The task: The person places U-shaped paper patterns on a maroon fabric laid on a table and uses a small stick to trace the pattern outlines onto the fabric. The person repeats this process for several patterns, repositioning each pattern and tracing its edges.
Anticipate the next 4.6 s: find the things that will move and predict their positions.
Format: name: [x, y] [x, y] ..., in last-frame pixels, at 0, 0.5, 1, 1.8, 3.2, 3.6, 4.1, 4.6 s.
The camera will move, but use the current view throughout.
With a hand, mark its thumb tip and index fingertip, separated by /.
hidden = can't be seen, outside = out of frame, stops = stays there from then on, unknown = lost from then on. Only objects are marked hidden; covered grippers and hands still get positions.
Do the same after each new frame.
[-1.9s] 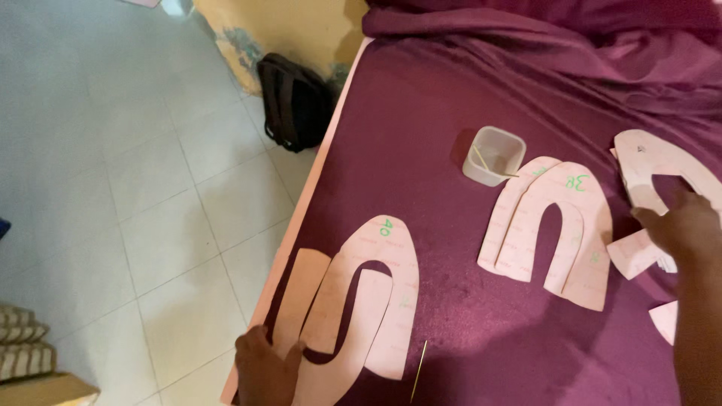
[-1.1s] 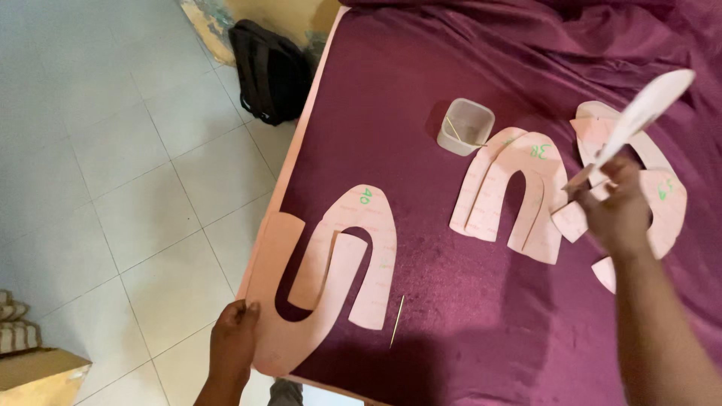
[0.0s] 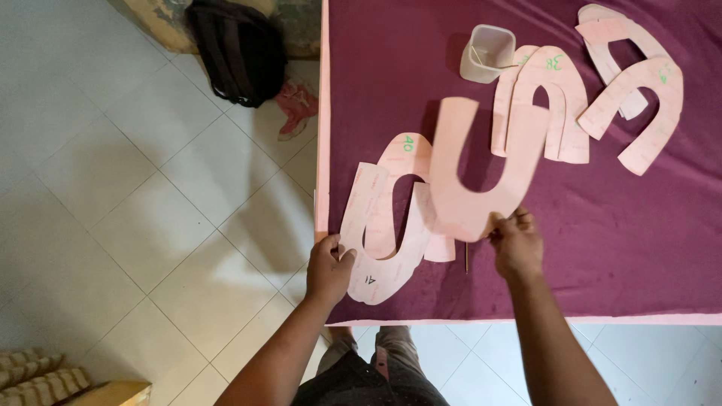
pale U-shaped paper pattern marked 41: [378, 270] [373, 276] [357, 280] [390, 281] stops
pink U-shaped paper pattern marked 40: [408, 161] [411, 165] [513, 102] [530, 114] stops
plain pink U-shaped paper pattern: [472, 211] [493, 175] stops
left hand: [356, 249]/[338, 234] [345, 254]/[342, 249] [320, 264]/[324, 258] [351, 276]/[341, 245] stops
right hand: [497, 212]/[506, 204] [420, 264]/[461, 233] [514, 204]/[512, 214] [415, 261]/[433, 251] [413, 262]/[434, 248] stops

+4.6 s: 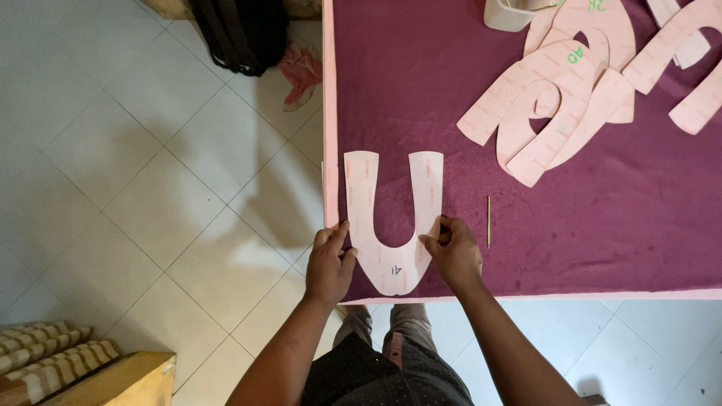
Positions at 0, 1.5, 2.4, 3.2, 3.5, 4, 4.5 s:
pale U-shaped paper pattern marked 41: [394, 258] [393, 257] [395, 258] [415, 254] [422, 249] stops
thin golden tracing stick: [489, 221] [489, 221] [490, 203] [437, 187] [409, 166] hidden hidden
left hand: [354, 251]/[346, 221] [353, 250]/[347, 220] [367, 260]/[364, 233] [382, 242]/[359, 205] [381, 250]/[368, 220] [393, 248]/[382, 227] [391, 233]/[383, 227]
right hand: [420, 239]/[444, 224] [422, 237]/[440, 223] [471, 221]/[478, 215] [452, 177]/[445, 180] [417, 171]/[416, 163] [353, 199]/[350, 200] [352, 199]/[352, 201]

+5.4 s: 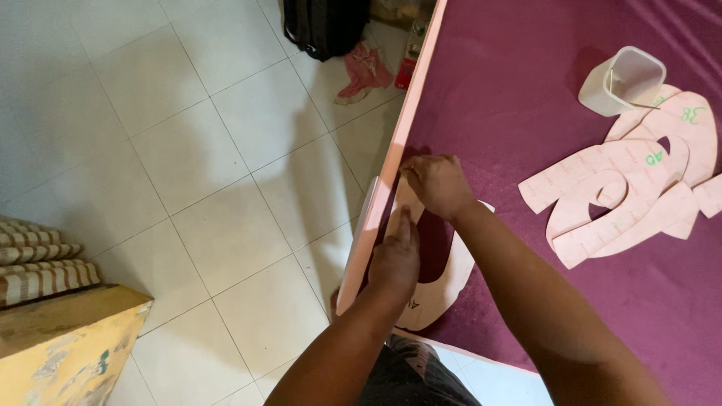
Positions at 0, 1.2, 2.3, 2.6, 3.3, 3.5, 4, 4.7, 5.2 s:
pale U-shaped paper pattern marked 41: [429, 295] [420, 294] [410, 296] [405, 297] [417, 294] [418, 295] [421, 297] [432, 298] [433, 299]
thin golden tracing stick: hidden [442, 190] [421, 255] [420, 284] [433, 287] [438, 276] [450, 251] [466, 216] [476, 204]
left hand: [396, 263]/[407, 220] [380, 260]/[409, 214] [389, 278]/[409, 215] [392, 279]/[409, 217] [385, 255]/[408, 212] [385, 258]/[408, 213] [401, 247]/[410, 215] [411, 268]/[454, 233] [403, 274]/[452, 236]
right hand: [402, 171]/[401, 167] [443, 191]/[444, 186] [419, 264]/[419, 254] [422, 291]/[417, 277] [432, 288]/[432, 282] [447, 280]/[448, 278] [451, 273]/[451, 271] [465, 213]/[465, 215] [476, 207]/[475, 204]

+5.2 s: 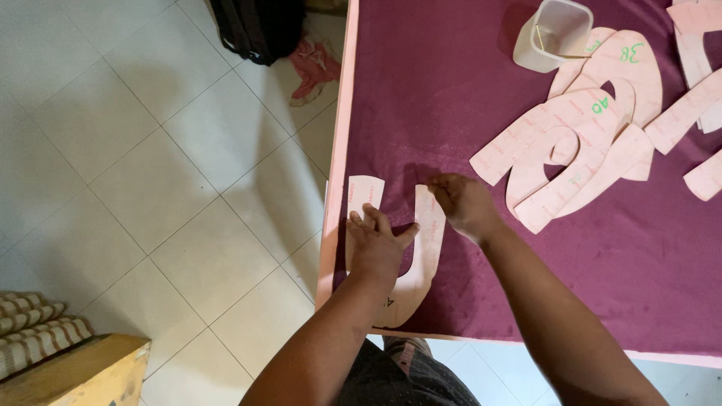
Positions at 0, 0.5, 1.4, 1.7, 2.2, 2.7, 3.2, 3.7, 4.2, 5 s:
pale U-shaped paper pattern marked 41: [406, 288] [406, 288] [417, 289] [421, 282] [421, 283] [421, 284] [420, 286] [419, 288] [411, 294] [410, 295]
thin golden tracing stick: [430, 185] [427, 184] [425, 192] [429, 185] [457, 192] [428, 186] [457, 193] [456, 195] [448, 251] [462, 205]
left hand: [373, 269]/[415, 221] [373, 271]/[417, 221] [414, 263]/[416, 223] [395, 262]/[421, 203] [387, 265]/[420, 202] [391, 258]/[420, 200] [402, 266]/[421, 205] [413, 265]/[422, 204] [417, 261]/[419, 208] [418, 266]/[419, 217]
right hand: [432, 188]/[432, 184] [425, 189]/[427, 183] [423, 195]/[425, 188] [429, 189]/[431, 184] [453, 193]/[454, 191] [430, 192]/[432, 188] [458, 197]/[459, 192] [461, 193]/[461, 189] [448, 255]/[447, 250] [470, 217]/[466, 208]

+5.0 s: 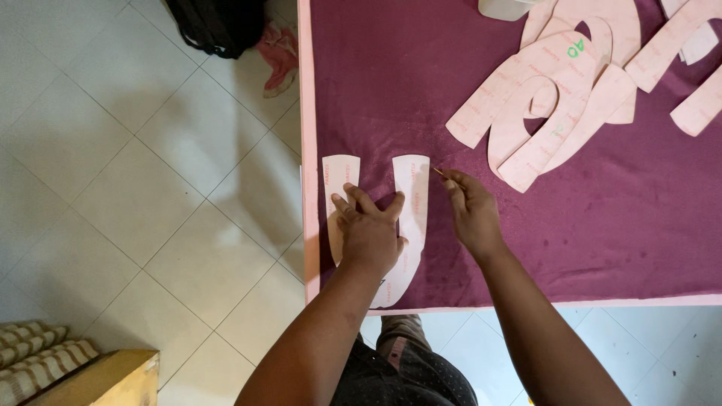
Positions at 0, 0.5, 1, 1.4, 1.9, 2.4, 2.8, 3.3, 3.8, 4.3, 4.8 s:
pale U-shaped paper pattern marked 41: [398, 271] [395, 272] [393, 270] [393, 273] [393, 271] [395, 273] [394, 273] [389, 266] stops
thin golden tracing stick: [441, 173] [429, 254] [428, 257] [418, 283] [403, 302] [406, 298] [395, 309] hidden hidden hidden hidden
left hand: [403, 240]/[398, 190] [397, 256]/[400, 190] [396, 254]/[385, 192] [397, 253]/[367, 203] [397, 255]/[381, 225] [397, 257]/[386, 247] [379, 270]/[389, 241] [383, 273]/[378, 223] [379, 272]/[374, 221] [364, 265]/[365, 218] [365, 261]/[367, 221]
right hand: [450, 184]/[446, 175] [432, 262]/[430, 250] [431, 272]/[432, 261] [420, 300]/[419, 289] [408, 317]/[406, 305] [405, 317]/[403, 303] [392, 330]/[387, 316] [383, 327]/[378, 313] [368, 317]/[365, 305] [365, 306]/[359, 294] [368, 314]/[362, 299]

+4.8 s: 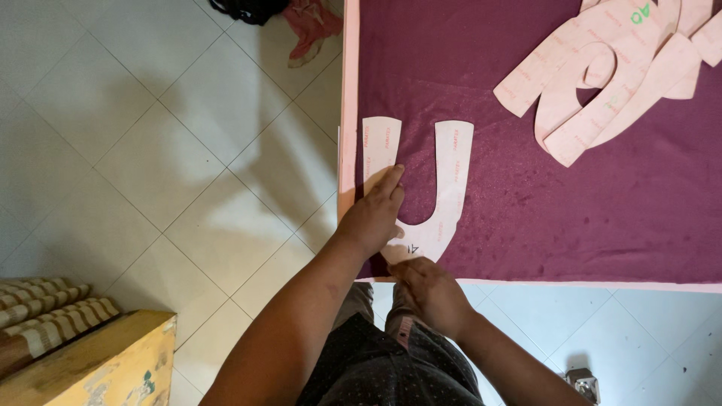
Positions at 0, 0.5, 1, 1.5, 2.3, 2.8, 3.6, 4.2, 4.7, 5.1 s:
pale U-shaped paper pattern marked 41: [415, 236] [415, 236] [424, 238] [386, 224] [381, 191] [416, 238] [324, 249] [395, 213] [454, 120] [446, 105]
pink U-shaped paper pattern marked 40: [618, 32] [618, 32] [618, 32] [618, 32] [618, 32] [618, 32] [616, 31] [674, 44] stops
thin golden tracing stick: hidden hidden [447, 234] hidden hidden [489, 181] [508, 172] [522, 165] [518, 168] [513, 144]
left hand: [395, 232]/[400, 191] [403, 249]/[401, 193] [403, 245]/[402, 235] [434, 282]/[432, 262] [418, 276]/[416, 259] [390, 245]/[375, 223] [272, 239]/[278, 224] [349, 207]/[351, 198] [387, 170]/[396, 143] [393, 183]/[391, 154]
right hand: [397, 284]/[391, 268] [419, 292]/[413, 282] [454, 254]/[454, 244] [383, 261]/[381, 256] [372, 217]/[373, 210] [483, 185]/[474, 178] [494, 120]/[498, 86] [517, 164]/[508, 185] [498, 171]/[495, 176] [491, 150]/[500, 142]

